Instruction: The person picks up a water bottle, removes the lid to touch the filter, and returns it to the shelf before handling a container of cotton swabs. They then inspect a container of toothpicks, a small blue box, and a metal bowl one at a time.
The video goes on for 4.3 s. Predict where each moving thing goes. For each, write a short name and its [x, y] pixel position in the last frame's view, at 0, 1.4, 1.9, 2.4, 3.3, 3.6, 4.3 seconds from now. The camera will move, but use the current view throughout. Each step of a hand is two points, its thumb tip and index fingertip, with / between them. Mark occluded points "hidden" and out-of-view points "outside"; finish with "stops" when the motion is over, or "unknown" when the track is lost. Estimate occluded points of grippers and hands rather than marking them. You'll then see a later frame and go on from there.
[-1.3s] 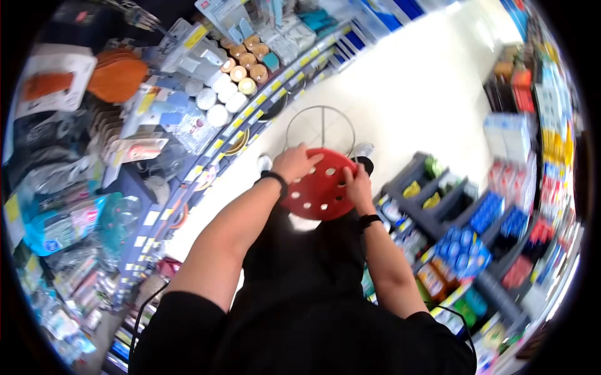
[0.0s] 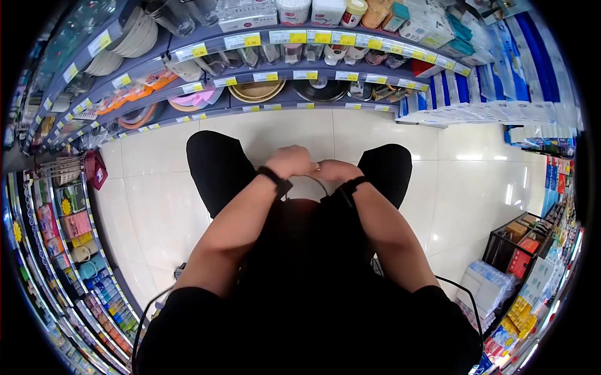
clear water bottle with white lid: hidden hidden hidden hidden [204, 71] [198, 97] [280, 210]
white bottle lid with silver band: hidden hidden hidden hidden [192, 69] [174, 102] [228, 193]
left hand: [313, 164]/[301, 162] [253, 175]/[253, 185] [255, 166]/[256, 175] [199, 58]/[177, 56] [207, 69]/[183, 62] [190, 100]/[169, 90] [268, 226]/[266, 174]
right hand: [309, 173]/[315, 169] [390, 170]/[404, 182] [385, 164]/[401, 178] [391, 165]/[408, 183] [390, 165]/[407, 183] [386, 175]/[399, 183] [317, 220]/[316, 198]

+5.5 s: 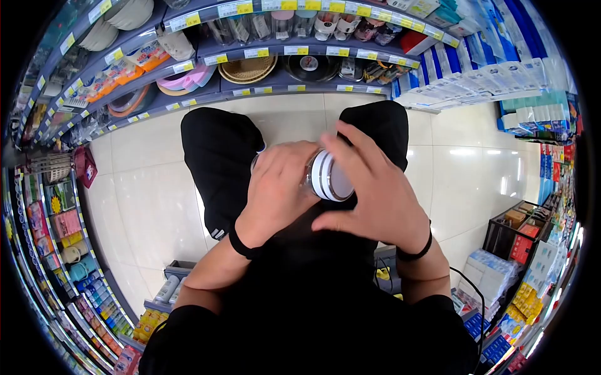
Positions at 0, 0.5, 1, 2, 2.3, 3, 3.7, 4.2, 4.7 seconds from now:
clear water bottle with white lid: [299, 172] [293, 173] [303, 172] [298, 182] [307, 188] [306, 190] [306, 191] [306, 189] [301, 212]
white bottle lid with silver band: [332, 175] [336, 179] [373, 176] [375, 224] [349, 229] [342, 224] hidden hidden [348, 197]
left hand: [318, 181]/[318, 146] [315, 181]/[320, 149] [309, 189]/[299, 142] [313, 201]/[290, 140] [311, 194]/[302, 147] [311, 190]/[300, 149] [307, 192]/[302, 155] [310, 202]/[306, 155] [298, 236]/[314, 187]
right hand: [319, 208]/[330, 138] [327, 206]/[328, 144] [352, 197]/[358, 144] [355, 237]/[350, 202] [343, 231]/[315, 192] [318, 221]/[319, 198] [329, 202]/[316, 195] [325, 204]/[315, 196] [351, 210]/[325, 209]

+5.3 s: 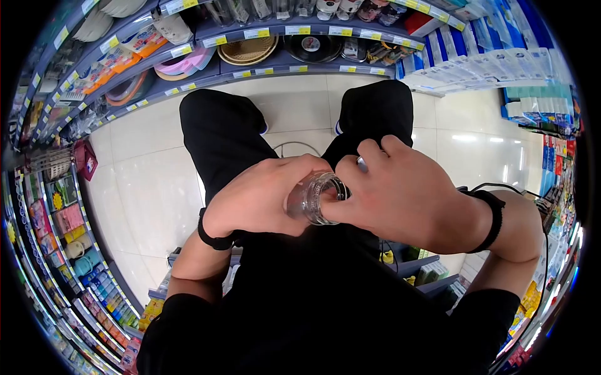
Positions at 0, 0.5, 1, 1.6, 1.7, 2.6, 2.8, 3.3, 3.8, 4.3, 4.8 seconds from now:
clear water bottle with white lid: [312, 198] [316, 202] [311, 177] [303, 173] [301, 172] [299, 176] [301, 178] [304, 176] [319, 166] [323, 180] [309, 224]
white bottle lid with silver band: [362, 164] [369, 173] [377, 234] [361, 234] [356, 245] [356, 240] [355, 241] [361, 231] [414, 164] [364, 181] [349, 223]
left hand: [309, 217]/[326, 172] [315, 220]/[335, 176] [317, 184]/[317, 136] [313, 173]/[295, 128] [312, 169]/[292, 125] [314, 179]/[294, 130] [319, 179]/[297, 133] [320, 181]/[300, 130] [315, 183]/[302, 132] [325, 194]/[338, 144] [317, 253]/[342, 210]
right hand: [361, 198]/[348, 195] [367, 207]/[347, 207] [361, 271]/[329, 171] [347, 264]/[319, 171] [345, 268]/[313, 180] [351, 253]/[311, 192] [348, 255]/[305, 193] [352, 254]/[308, 191] [390, 191]/[385, 146] [339, 187]/[344, 154] [335, 241]/[338, 241]

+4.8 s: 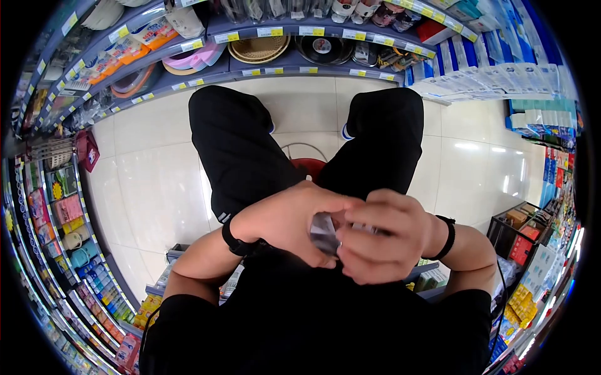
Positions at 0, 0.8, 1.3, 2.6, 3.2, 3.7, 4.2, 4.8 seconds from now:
clear water bottle with white lid: [324, 230] [328, 182] [342, 156] [328, 158] [330, 170] [332, 182] [335, 180] [340, 167]
white bottle lid with silver band: [366, 231] [360, 181] [419, 154] [406, 154] [408, 171] [403, 199] [408, 198] [412, 168]
left hand: [331, 258]/[358, 216] [339, 197]/[339, 144] [317, 189]/[298, 130] [301, 189]/[280, 129] [303, 200]/[287, 137] [299, 184]/[299, 147] [302, 179]/[301, 146] [313, 190]/[295, 136]
right hand: [351, 248]/[355, 248] [337, 200]/[341, 149] [378, 175]/[399, 122] [395, 184]/[391, 113] [394, 183]/[390, 142] [376, 217]/[391, 163] [379, 213]/[399, 163] [387, 199]/[402, 132]

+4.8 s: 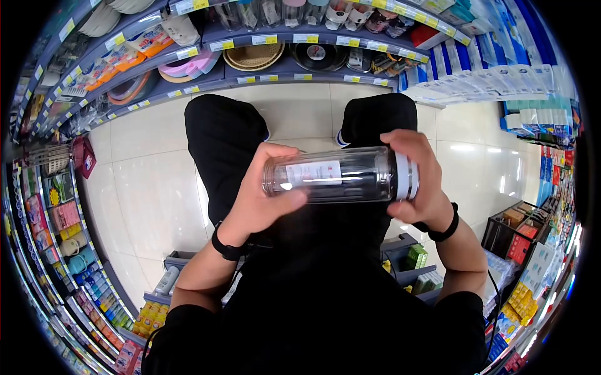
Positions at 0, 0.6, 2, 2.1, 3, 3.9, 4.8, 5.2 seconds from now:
clear water bottle with white lid: [333, 176] [335, 178] [260, 127] [247, 120] [206, 50] [207, 37] [208, 26] [207, 24]
white bottle lid with silver band: [405, 175] [406, 177] [247, 72] [230, 66] [186, 27] hidden hidden hidden
left hand: [308, 199]/[289, 146] [309, 202]/[293, 153] [244, 123]/[272, 107] [231, 116]/[259, 100] [199, 35]/[202, 39] [207, 23]/[195, 23] [213, 18]/[199, 15] [211, 12]/[199, 8]
right hand: [380, 207]/[394, 141] [388, 186]/[393, 144] [340, 126]/[352, 126] [352, 121]/[367, 125] [385, 114]/[394, 122] unknown

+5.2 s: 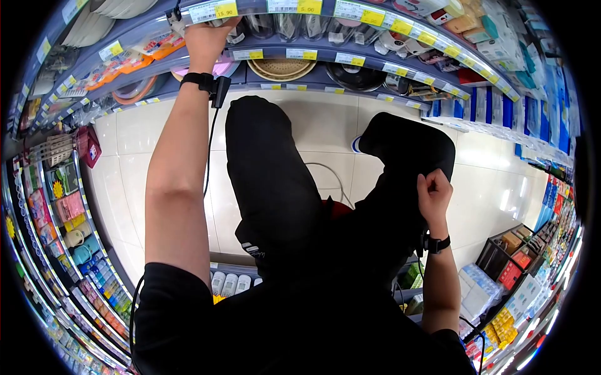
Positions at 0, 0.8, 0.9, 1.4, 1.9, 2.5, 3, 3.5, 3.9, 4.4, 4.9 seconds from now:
clear water bottle with maroon lid: hidden hidden hidden hidden [241, 31] [241, 31] [250, 25] [246, 45] [269, 166] [340, 246] [366, 277]
left hand: [237, 15]/[221, 7] [219, 11]/[209, 5] [216, 11]/[208, 6] [220, 11]/[209, 4] [253, 30]/[236, 21] [255, 37]/[238, 15] [261, 34]/[234, 19] [251, 62]/[221, 32] [201, 193]/[178, 126] [356, 273]/[343, 213] [369, 271]/[378, 254]
right hand: [421, 172]/[429, 183] [421, 174]/[429, 184] [421, 173]/[429, 183] [421, 174]/[429, 184] [421, 173]/[429, 183] [422, 175]/[429, 184] [423, 179]/[431, 189] [423, 181]/[430, 191] [403, 232]/[417, 201] [371, 276]/[382, 228] [357, 293]/[391, 276]

